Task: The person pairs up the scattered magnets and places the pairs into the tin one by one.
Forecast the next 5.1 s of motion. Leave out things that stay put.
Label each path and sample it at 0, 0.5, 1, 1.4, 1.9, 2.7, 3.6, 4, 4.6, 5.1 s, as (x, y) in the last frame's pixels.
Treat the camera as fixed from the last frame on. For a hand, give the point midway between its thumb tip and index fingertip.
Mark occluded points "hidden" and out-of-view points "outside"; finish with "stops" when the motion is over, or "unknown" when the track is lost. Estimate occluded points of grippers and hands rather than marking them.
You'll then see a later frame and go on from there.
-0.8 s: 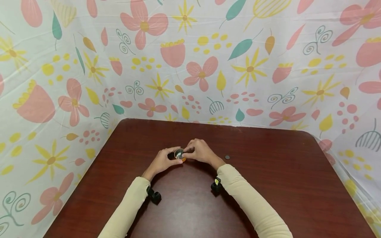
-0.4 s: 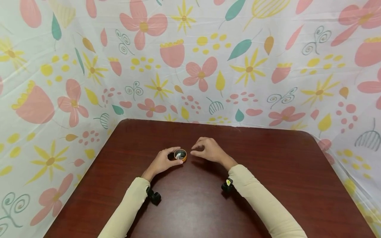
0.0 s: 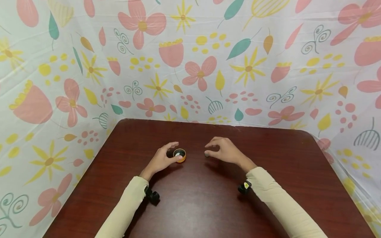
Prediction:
small dark round magnet: hidden (207, 155) (207, 155) (207, 155) (208, 154) (214, 155) stops
small dark round magnet: (226, 157) (226, 157) (226, 157) (226, 157) (226, 156) (219, 156) (217, 156) stops
left hand: (187, 150) (207, 152) (214, 156) (216, 154) (215, 155) (221, 155) (222, 155) (221, 153) (201, 146) (189, 152)
right hand: (211, 151) (229, 152) (233, 155) (233, 156) (231, 157) (225, 157) (223, 157) stops

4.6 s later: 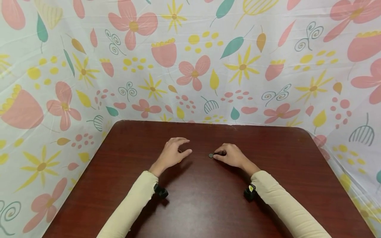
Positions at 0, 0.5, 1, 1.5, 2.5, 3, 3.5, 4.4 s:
small dark round magnet: (211, 155) (211, 155) (210, 155) (212, 155) (214, 153) (208, 150) (193, 148) (176, 151)
small dark round magnet: (211, 156) (211, 156) (210, 156) (212, 156) (214, 154) (208, 150) (193, 148) (176, 152)
left hand: (197, 146) (185, 153) stops
right hand: (220, 156) (218, 156) (216, 156) (217, 157) (219, 155) (213, 152) (198, 150) (182, 153)

